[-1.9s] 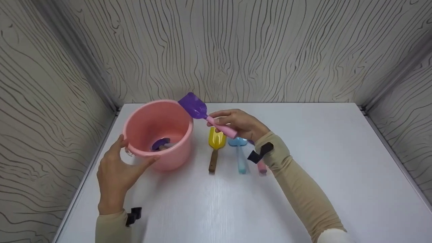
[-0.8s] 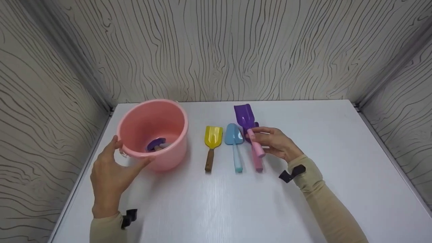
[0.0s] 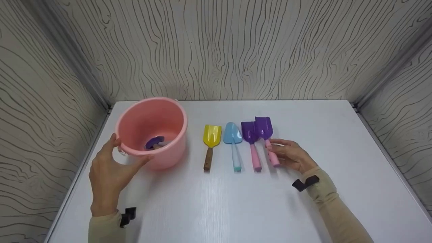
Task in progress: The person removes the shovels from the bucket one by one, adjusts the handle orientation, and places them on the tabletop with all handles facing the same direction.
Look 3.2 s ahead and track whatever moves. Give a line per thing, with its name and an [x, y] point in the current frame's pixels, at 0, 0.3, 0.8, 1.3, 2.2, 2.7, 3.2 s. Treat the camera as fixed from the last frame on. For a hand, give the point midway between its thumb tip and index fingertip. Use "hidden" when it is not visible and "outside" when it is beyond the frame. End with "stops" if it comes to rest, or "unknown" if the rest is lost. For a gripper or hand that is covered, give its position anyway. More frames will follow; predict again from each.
purple shovel with pink handle: [267, 140] [270, 141] [271, 142] [272, 142] [272, 145] [273, 151] [273, 151]
right hand: [272, 149] [276, 150] [277, 150] [278, 151] [279, 155] [268, 138] [232, 119]

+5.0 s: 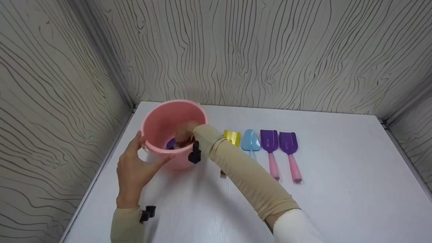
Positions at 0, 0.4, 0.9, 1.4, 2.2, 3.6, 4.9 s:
light blue shovel with square blade: hidden hidden hidden [181, 126] [193, 115] [271, 128] [305, 146]
right hand: [184, 152] [186, 149] [189, 140] [192, 130] [207, 126] [279, 143] [311, 159]

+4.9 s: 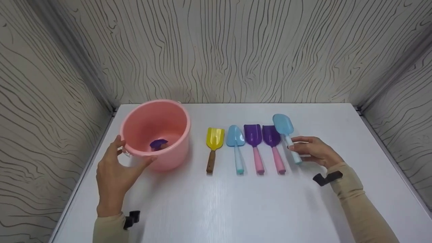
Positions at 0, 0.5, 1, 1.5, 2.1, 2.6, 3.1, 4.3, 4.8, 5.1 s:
light blue shovel with square blade: [288, 138] [292, 142] [293, 144] stops
right hand: [294, 149] [300, 154] [302, 155] [301, 156] [303, 157] [302, 153] [277, 131] [190, 115] [172, 125] [171, 135]

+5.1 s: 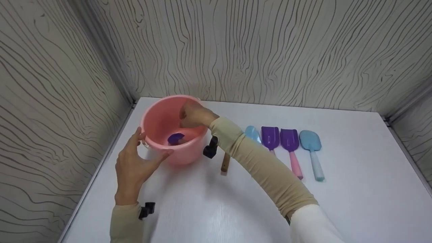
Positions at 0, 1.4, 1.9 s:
dark blue shovel with wooden handle: [178, 140] [175, 135] [178, 127]
right hand: [188, 131] [185, 143] [188, 138]

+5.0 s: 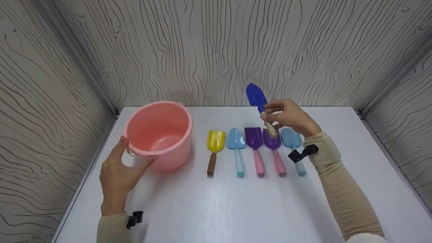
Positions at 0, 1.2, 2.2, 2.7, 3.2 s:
dark blue shovel with wooden handle: [262, 110] [289, 126] [310, 142] [314, 149] [316, 151]
right hand: [268, 119] [294, 133] [315, 149] [321, 156] [323, 159]

